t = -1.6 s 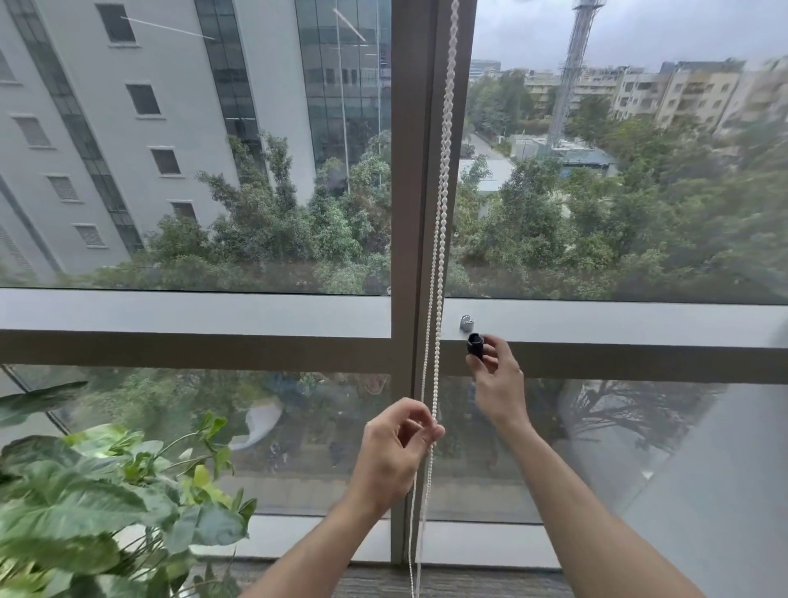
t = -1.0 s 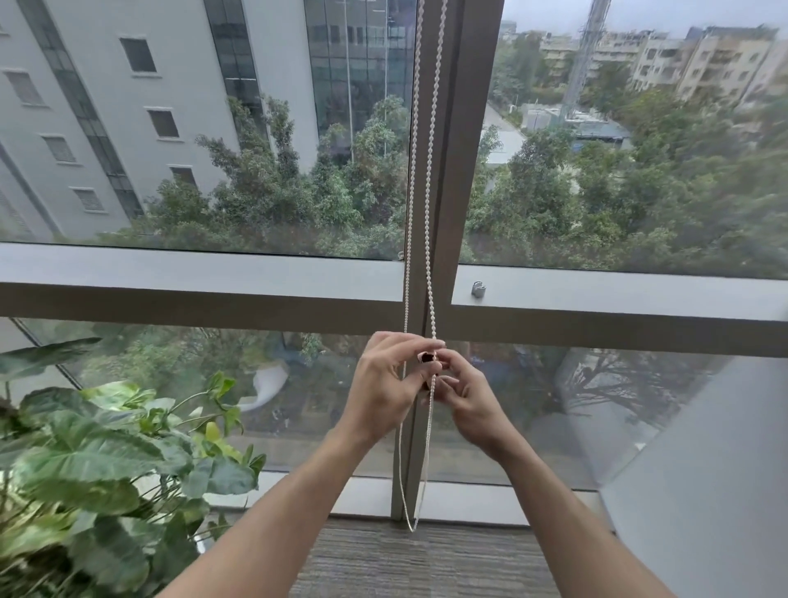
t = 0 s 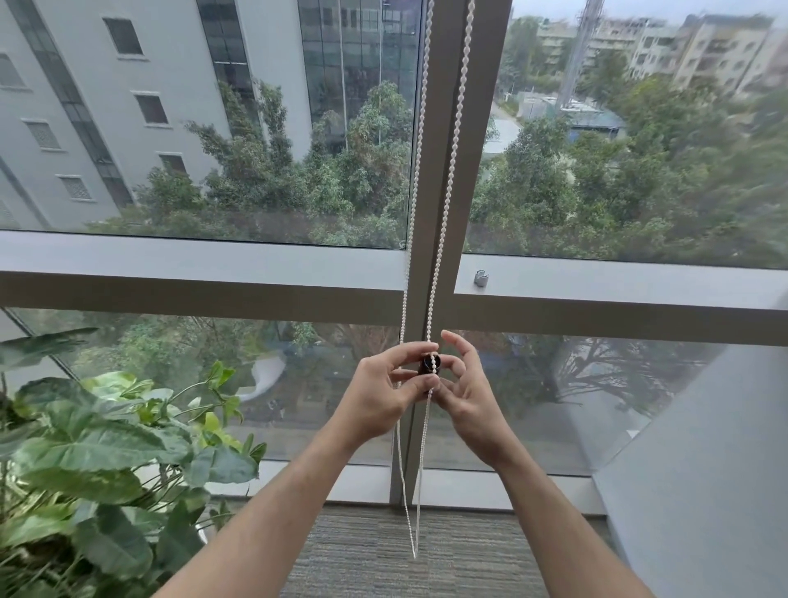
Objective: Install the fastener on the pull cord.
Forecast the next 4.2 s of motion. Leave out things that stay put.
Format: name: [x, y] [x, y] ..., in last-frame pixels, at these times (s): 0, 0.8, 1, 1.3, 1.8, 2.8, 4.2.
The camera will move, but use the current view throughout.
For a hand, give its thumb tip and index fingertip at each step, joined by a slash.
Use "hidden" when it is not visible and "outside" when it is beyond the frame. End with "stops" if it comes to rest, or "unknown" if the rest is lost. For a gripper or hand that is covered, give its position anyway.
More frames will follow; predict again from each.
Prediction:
white beaded pull cord: [432, 296] [433, 291] [434, 285] [425, 285] [426, 281] [418, 286] [426, 290]
small silver fastener cap: [480, 279] [480, 279] [480, 279] [480, 279] [488, 276] [446, 333] [425, 365]
left hand: [436, 376]/[439, 342] [442, 382]/[440, 345] [439, 379]/[438, 337] [435, 375]/[431, 333] [436, 381]/[429, 338] [433, 373]/[424, 332] [440, 380]/[442, 341]
right hand: [426, 377]/[440, 335] [435, 377]/[435, 345] [455, 352]/[455, 337] [485, 291]/[495, 282] [473, 280]/[483, 276] [439, 356]/[428, 318] [437, 355]/[404, 349]

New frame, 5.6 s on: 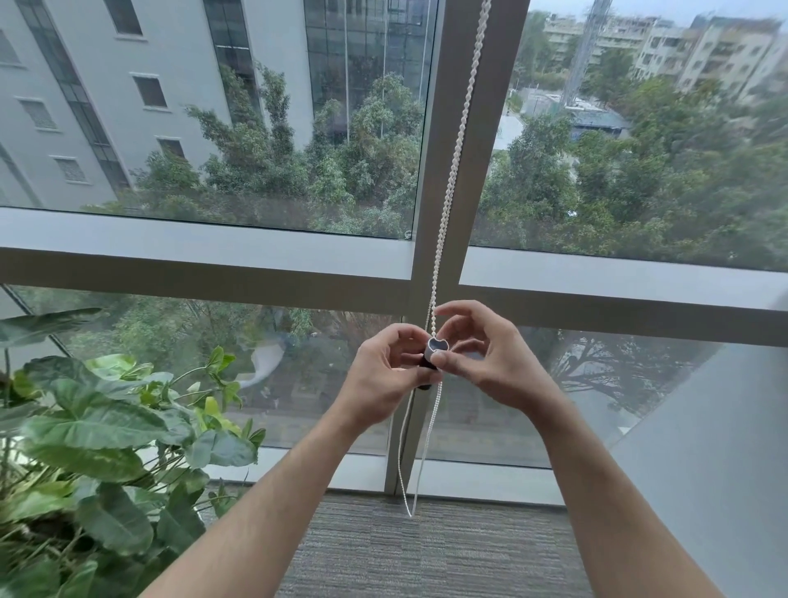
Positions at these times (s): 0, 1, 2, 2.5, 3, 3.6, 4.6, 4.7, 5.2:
white beaded pull cord: [436, 277] [431, 307] [399, 355] [415, 393] [412, 434] [402, 458] [410, 433] [412, 427] [414, 349]
black cylindrical fastener body: [426, 370] [405, 402] [368, 464] [408, 480] [413, 515] [401, 532] [394, 525] [392, 516] [392, 516]
small silver fastener cap: [436, 349] [403, 394] [360, 461] [399, 478] [405, 513] [399, 526] [395, 522] [392, 512] [392, 512]
left hand: [440, 376]/[432, 342] [423, 391]/[434, 371] [395, 411]/[396, 407] [409, 445]/[412, 437] [418, 457]/[417, 449] [405, 476]/[405, 470] [405, 488]/[405, 483] [407, 480]/[407, 474] [412, 412]/[415, 410]
right hand: [433, 356]/[435, 318] [430, 383]/[414, 372] [398, 489]/[394, 475] [408, 514]/[406, 496] [401, 542]/[398, 516] [393, 544]/[398, 529] [396, 528]/[396, 519] [398, 513]/[398, 507] [403, 417]/[398, 411]

